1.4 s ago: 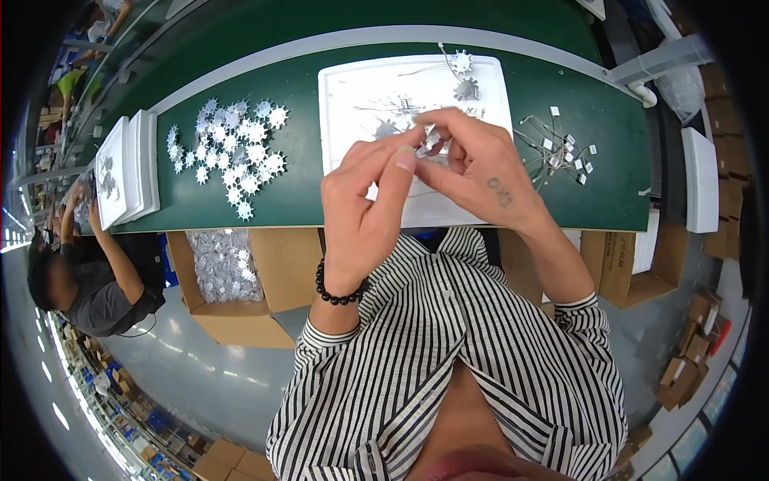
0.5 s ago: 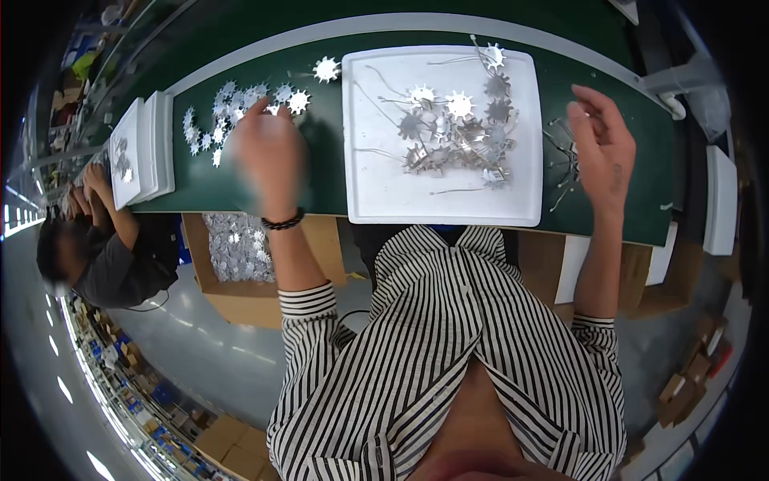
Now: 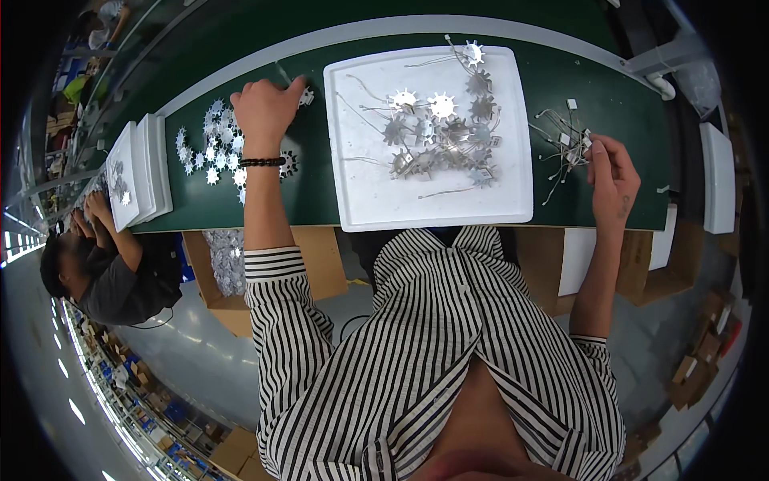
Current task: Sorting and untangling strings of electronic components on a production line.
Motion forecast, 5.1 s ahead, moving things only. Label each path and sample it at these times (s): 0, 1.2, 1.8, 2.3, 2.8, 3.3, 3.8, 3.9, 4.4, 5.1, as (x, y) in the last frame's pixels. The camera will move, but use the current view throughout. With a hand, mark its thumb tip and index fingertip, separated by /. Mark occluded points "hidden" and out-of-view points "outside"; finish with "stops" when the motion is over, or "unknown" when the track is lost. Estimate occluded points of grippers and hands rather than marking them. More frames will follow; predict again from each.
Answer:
metal star plate with wired socket: (304, 96) (407, 64) stops
metal star plate: hidden hidden (264, 143) (293, 112) (388, 94) (390, 81) (398, 91) (400, 96) (411, 112) (462, 128)
white socket with wires: hidden hidden hidden (533, 106) (453, 82) (434, 88) (428, 94) (421, 106) (420, 122) (452, 132)
left hand: (292, 87)/(283, 92) (244, 137)/(240, 130) (277, 141)/(260, 131) (308, 126)/(300, 106) (371, 109)/(385, 84) (372, 94)/(391, 66) (370, 110)/(402, 94) (365, 112)/(403, 98) (373, 122)/(409, 132) (432, 123)/(455, 139)
right hand: (597, 148)/(590, 137) (589, 152)/(578, 138) (601, 131)/(596, 125) (536, 86)/(524, 82) (464, 82)/(461, 80) (456, 85)/(449, 78) (451, 109)/(446, 93) (443, 122)/(436, 108) (447, 129)/(435, 122) (457, 150)/(450, 125)

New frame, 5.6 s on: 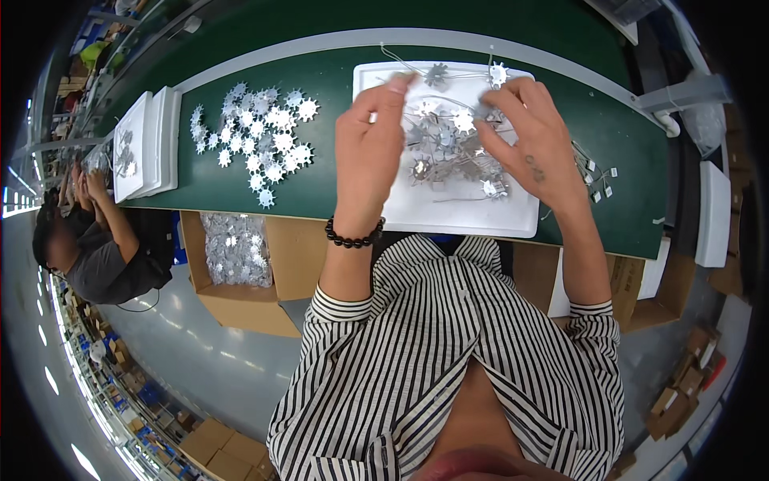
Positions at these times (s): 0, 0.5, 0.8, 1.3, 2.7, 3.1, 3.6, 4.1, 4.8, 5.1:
metal star plate: hidden hidden (288, 163) (298, 139) (332, 156) (338, 157) (335, 162) (364, 157) (424, 170) (459, 140)
white socket with wires: hidden (385, 146) (383, 127) (368, 152) (351, 192) (353, 192) (355, 184) (367, 163) (430, 172) (436, 121)
left hand: (404, 88)/(420, 94) (297, 115)/(332, 94) (300, 166)/(281, 147) (277, 146)/(305, 132) (310, 150)/(333, 152) (320, 150)/(337, 158) (317, 154)/(336, 158) (342, 154)/(368, 151) (411, 168)/(419, 157) (385, 100)/(393, 88)
right hand: (491, 130)/(490, 109) (400, 166)/(393, 158) (398, 135)/(390, 134) (387, 160)/(381, 151) (391, 202)/(379, 201) (390, 202)/(379, 203) (395, 192)/(378, 191) (393, 178)/(384, 173) (406, 208)/(407, 169) (449, 149)/(461, 115)

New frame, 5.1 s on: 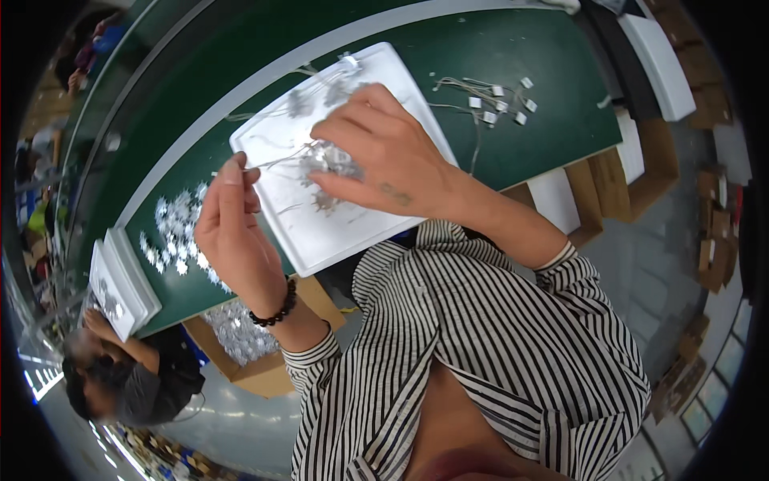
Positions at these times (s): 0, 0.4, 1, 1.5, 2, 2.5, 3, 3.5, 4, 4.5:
metal star plate: hidden hidden hidden hidden hidden (217, 180) (256, 199) (257, 209) (256, 207) (233, 194)
white socket with wires: hidden hidden (449, 86) (473, 19) (411, 72) (357, 118) (265, 211) (266, 222) (274, 200) (282, 174)
left hand: (244, 173)/(250, 153) (215, 197)/(206, 188) (225, 209)/(203, 206) (230, 196)/(216, 188) (236, 195)/(223, 185) (215, 183)/(197, 172) (263, 217)/(241, 184) (268, 228)/(248, 192) (275, 223)/(249, 186) (225, 198)/(223, 182)
right hand: (331, 172)/(320, 137) (481, 93)/(476, 77) (458, 89)/(456, 86) (481, 29)/(473, 27) (428, 72)/(418, 60) (373, 127)/(361, 116) (286, 204)/(273, 208) (295, 214)/(278, 221) (294, 207)/(282, 208) (329, 155)/(317, 146)

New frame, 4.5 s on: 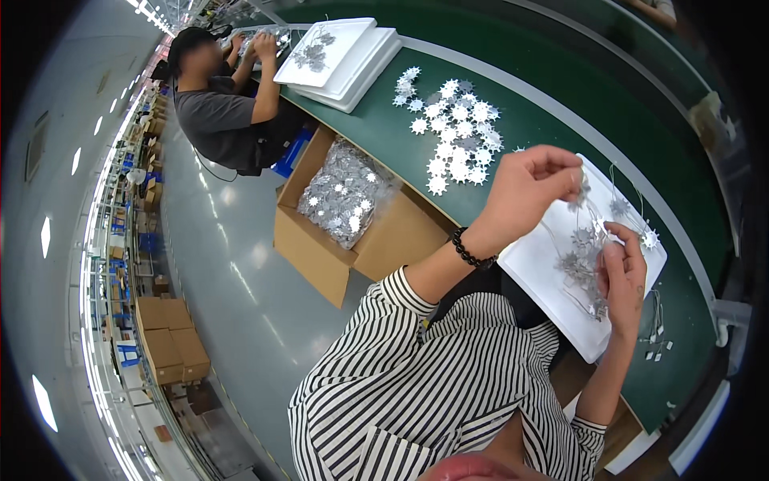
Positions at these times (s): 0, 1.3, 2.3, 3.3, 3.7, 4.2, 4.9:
white socket with wires: (594, 219) (628, 221) hidden hidden hidden hidden hidden
metal star plate: (525, 155) (525, 155) (544, 161) (536, 187) (562, 212) (591, 220) hidden
white socket with wires: hidden hidden (573, 192) (537, 204) (563, 228) (592, 227) hidden
left hand: (577, 184)/(580, 174) (625, 215)/(627, 203) (538, 186)/(542, 156) (523, 200)/(544, 169) (554, 210)/(566, 198) (580, 221)/(586, 208) (569, 179)/(573, 160)
right hand: (610, 246)/(606, 231) (608, 232)/(607, 227) (584, 212)/(583, 207) (543, 215)/(542, 215) (572, 235)/(567, 233) (591, 238)/(590, 224) (630, 247)/(646, 225)

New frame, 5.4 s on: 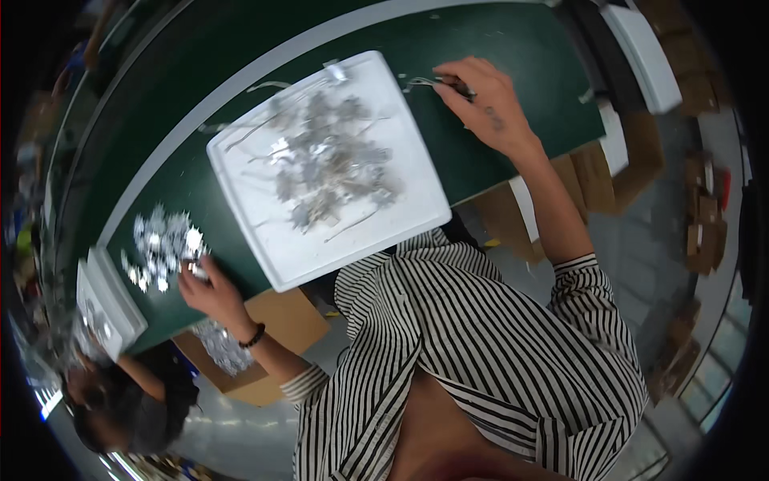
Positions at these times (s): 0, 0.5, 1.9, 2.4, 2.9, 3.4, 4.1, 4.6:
metal star plate: hidden hidden hidden hidden hidden hidden (227, 218) (246, 221)
white socket with wires: hidden hidden (521, 80) (506, 101) (508, 42) (435, 68) (257, 207) (252, 249)
left hand: (205, 259)/(188, 260) (223, 245)/(196, 250) (218, 268)/(191, 263) (209, 274)/(188, 270) (188, 211)/(170, 210) (187, 210)/(172, 202) (192, 238)/(214, 192) (212, 238)/(244, 204)
right hand: (449, 92)/(444, 73) (480, 58)/(479, 48) (491, 68)/(491, 56) (484, 64)/(485, 52) (512, 41)/(502, 29) (457, 64)/(438, 43) (282, 212)/(248, 193) (271, 239)/(244, 251)

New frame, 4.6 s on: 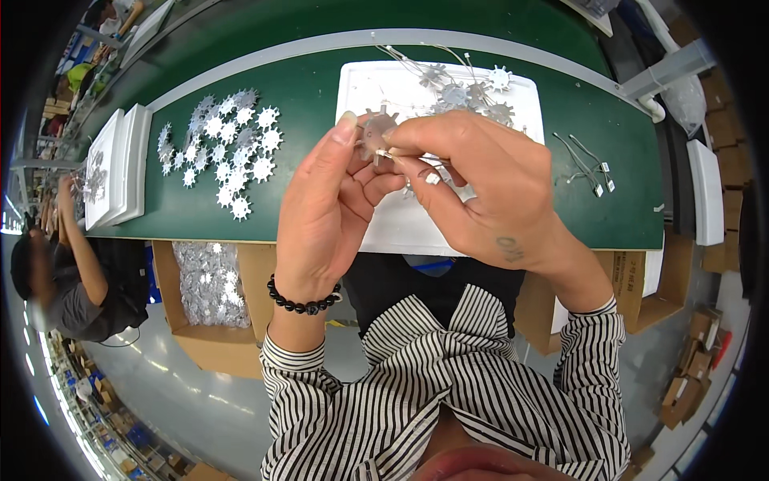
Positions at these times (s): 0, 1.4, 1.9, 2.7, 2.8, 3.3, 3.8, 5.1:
white socket with wires: (392, 154) (510, 103) (464, 106) hidden hidden hidden hidden hidden
metal star plate: hidden hidden hidden (273, 109) (251, 91) (310, 130) (317, 146) (406, 137)
white socket with wires: hidden hidden hidden hidden hidden (317, 137) (320, 151) (379, 141)
left hand: (329, 128)/(380, 122) (524, 87)/(495, 79) (419, 58)/(399, 77) (283, 118)/(264, 119) (269, 105)/(260, 112) (272, 131)/(313, 125) (284, 145)/(323, 136) (324, 136)/(312, 109)
right hand: (414, 161)/(393, 143) (509, 126)/(503, 120) (508, 154)/(512, 145) (554, 86)/(527, 80) (548, 87)/(523, 83) (334, 124)/(346, 144) (326, 166)/(350, 185) (405, 164)/(397, 144)

